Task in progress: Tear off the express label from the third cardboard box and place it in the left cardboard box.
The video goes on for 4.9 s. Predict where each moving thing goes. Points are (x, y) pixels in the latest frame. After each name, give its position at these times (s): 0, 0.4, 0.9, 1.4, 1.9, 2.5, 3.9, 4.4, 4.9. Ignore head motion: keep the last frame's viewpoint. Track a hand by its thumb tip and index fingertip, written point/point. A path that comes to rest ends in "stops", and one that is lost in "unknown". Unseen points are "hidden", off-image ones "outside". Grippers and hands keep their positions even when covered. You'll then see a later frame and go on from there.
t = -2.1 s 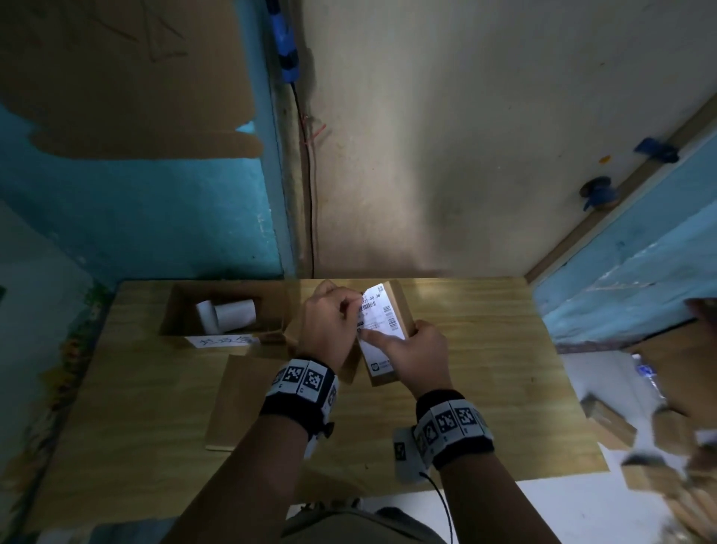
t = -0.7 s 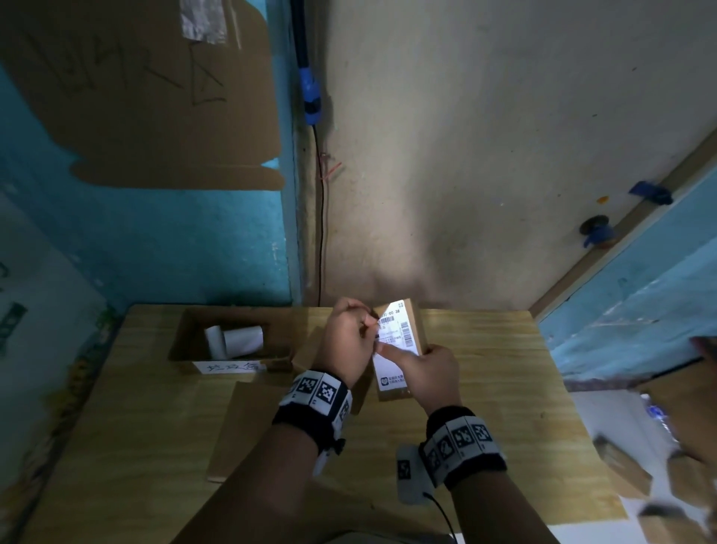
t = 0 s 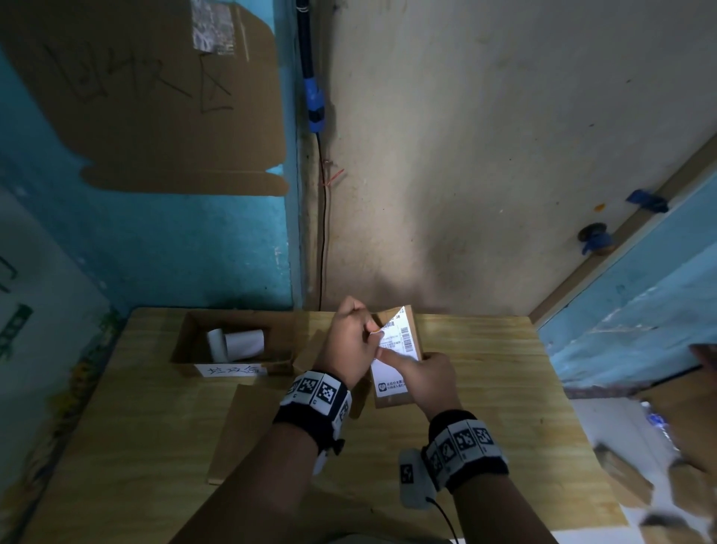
right hand: (378, 355)/(389, 364) (379, 354)/(388, 366) (378, 356)/(388, 368) (377, 356)/(388, 368) (374, 352)/(382, 367) (368, 360)/(375, 369) (379, 360)/(385, 373) (376, 358)/(380, 371) (375, 361)/(379, 373)

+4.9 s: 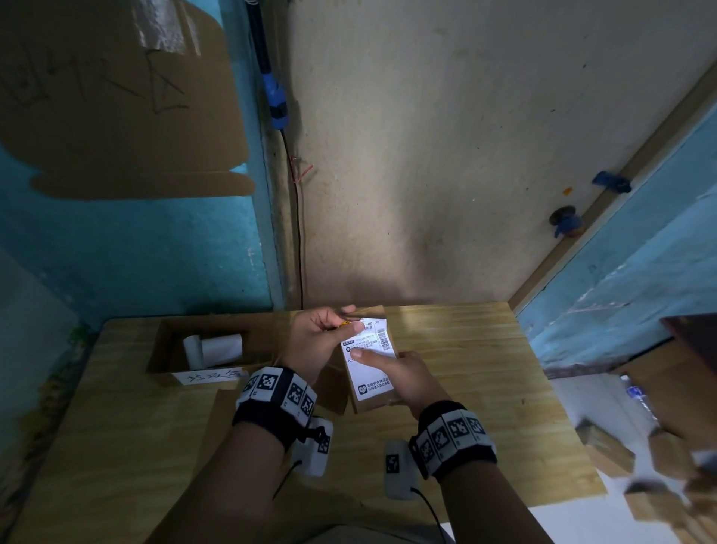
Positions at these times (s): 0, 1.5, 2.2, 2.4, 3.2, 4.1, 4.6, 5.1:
left hand: (359, 329)/(351, 334) (357, 334)/(346, 336) (362, 331)/(347, 336) (363, 331)/(350, 338) (357, 321)/(344, 326) (363, 327)/(350, 332) (352, 327)/(343, 334) (351, 327)/(336, 335)
right hand: (353, 355)/(359, 367) (356, 353)/(363, 369) (361, 345)/(370, 361) (358, 344)/(369, 360) (357, 354)/(353, 366) (368, 346)/(366, 358) (360, 350)/(357, 364) (359, 351)/(356, 367)

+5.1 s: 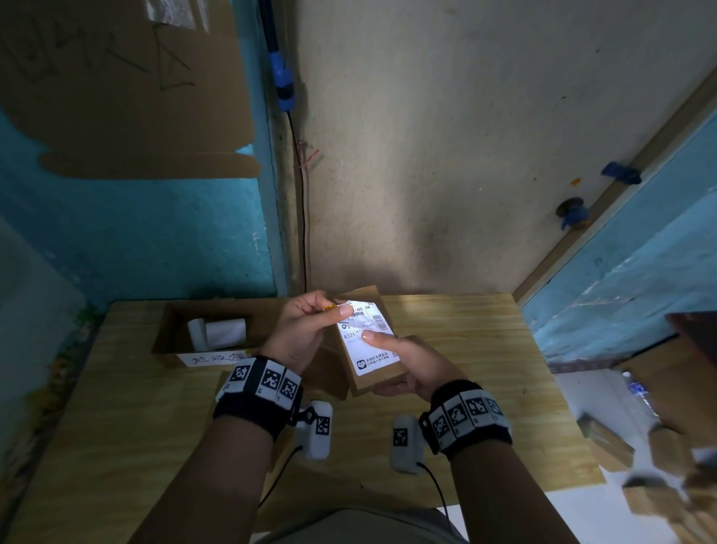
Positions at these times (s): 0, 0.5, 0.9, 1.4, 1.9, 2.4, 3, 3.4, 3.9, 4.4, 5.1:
small brown cardboard box: (369, 341) (366, 343) (362, 340) (359, 335) (362, 328) (386, 326) (398, 299) (399, 304) (391, 312) (389, 318) (396, 318)
white express label: (366, 337) (363, 335) (361, 322) (351, 328) (357, 341) (378, 330) (374, 308) (366, 305) (365, 314) (367, 310) (372, 319)
left hand: (355, 309)/(340, 316) (351, 309)/(333, 316) (341, 293)/(337, 302) (328, 281)/(332, 294) (315, 291)/(313, 308) (331, 307)/(325, 331) (398, 332)/(379, 331) (380, 319)/(376, 330) (368, 315)/(368, 325) (366, 321)/(370, 321) (383, 336)/(383, 342)
right hand: (362, 334)/(359, 351) (357, 336)/(356, 351) (359, 334)/(357, 347) (354, 332)/(356, 341) (359, 333)/(365, 342) (379, 333)/(376, 340) (367, 340)/(372, 315) (366, 342)/(374, 315) (381, 313)/(372, 315) (377, 317)/(375, 322) (387, 321)/(381, 322)

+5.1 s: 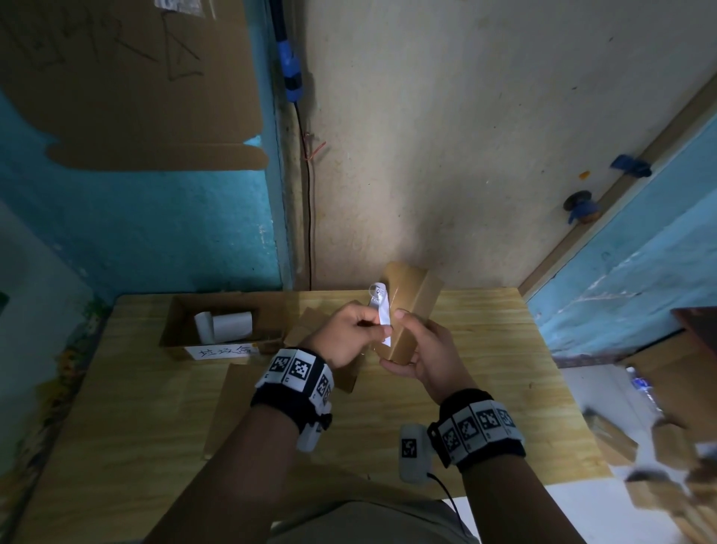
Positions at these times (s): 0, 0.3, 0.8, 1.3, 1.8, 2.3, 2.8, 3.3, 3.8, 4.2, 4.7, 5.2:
left hand: (391, 329)/(392, 335) (385, 335)/(380, 345) (387, 334)/(379, 341) (385, 331)/(373, 339) (383, 331)/(371, 339) (381, 330)/(379, 344) (376, 322)/(379, 342) (375, 322)/(379, 340) (374, 324)/(377, 342) stops
right hand: (396, 313)/(389, 315) (394, 315)/(383, 320) (401, 314)/(389, 320) (398, 312)/(388, 321) (401, 312)/(389, 323) (401, 317)/(387, 331) (403, 314)/(388, 327) (405, 314)/(390, 325) (406, 314)/(393, 325) (408, 312)/(394, 326) (412, 308)/(400, 326) (413, 309)/(400, 326)

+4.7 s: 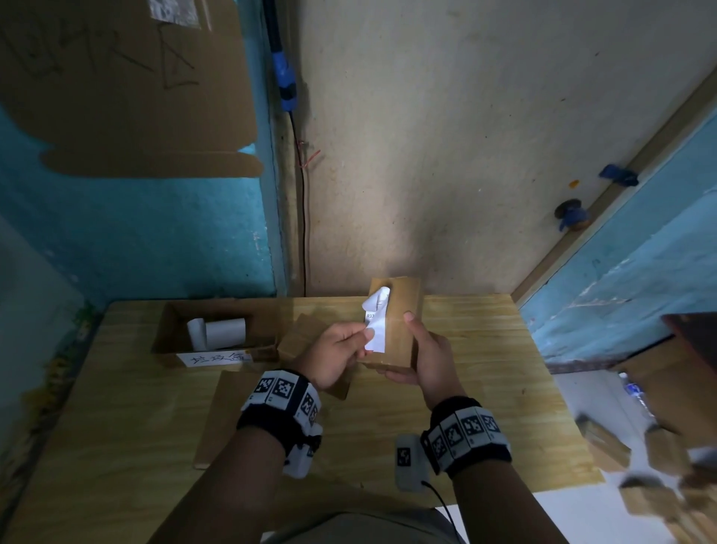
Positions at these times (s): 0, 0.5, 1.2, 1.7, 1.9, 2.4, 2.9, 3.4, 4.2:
small brown cardboard box: (393, 323) (393, 322) (385, 331) (383, 329) (380, 328) (380, 329) (379, 331) (381, 332) (372, 336)
white express label: (376, 319) (376, 319) (366, 325) (364, 323) (358, 328) (355, 331) (354, 334) (352, 331) (347, 336)
left hand: (373, 329)/(369, 351) (368, 331)/(366, 350) (364, 334)/(368, 349) (374, 338)/(370, 350) (367, 329)/(365, 344) (361, 321)/(356, 354) (356, 327)/(357, 356) (354, 324)/(353, 344) (345, 329)/(348, 353)
right hand: (404, 314)/(393, 332) (406, 315)/(393, 332) (387, 332)/(383, 342) (381, 331)/(387, 336) (378, 332)/(386, 331) (377, 330)/(385, 330) (380, 331)/(384, 334) (380, 331)/(384, 335) (381, 332)/(377, 341)

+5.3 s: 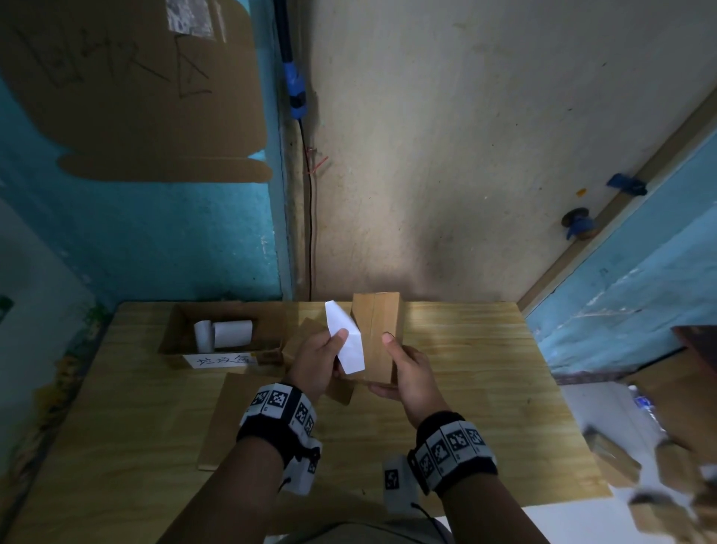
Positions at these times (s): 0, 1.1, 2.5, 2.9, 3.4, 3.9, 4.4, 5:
small brown cardboard box: (375, 338) (379, 338) (395, 324) (408, 330) (413, 303) (425, 295) (428, 299) (422, 301)
white express label: (345, 337) (350, 336) (363, 319) (378, 319) (388, 306) (402, 301) (403, 304) (393, 306)
left hand: (343, 328)/(350, 351) (347, 327)/(350, 362) (359, 311)/(363, 348) (376, 314)/(383, 345) (385, 294)/(387, 322) (397, 288)/(398, 319) (398, 292)/(399, 324) (389, 288)/(389, 316)
right hand: (386, 334)/(382, 343) (391, 334)/(377, 344) (416, 322)/(388, 328) (410, 337)/(396, 337) (415, 313)/(408, 313) (425, 305)/(422, 307) (427, 307)/(426, 310) (424, 308)/(419, 311)

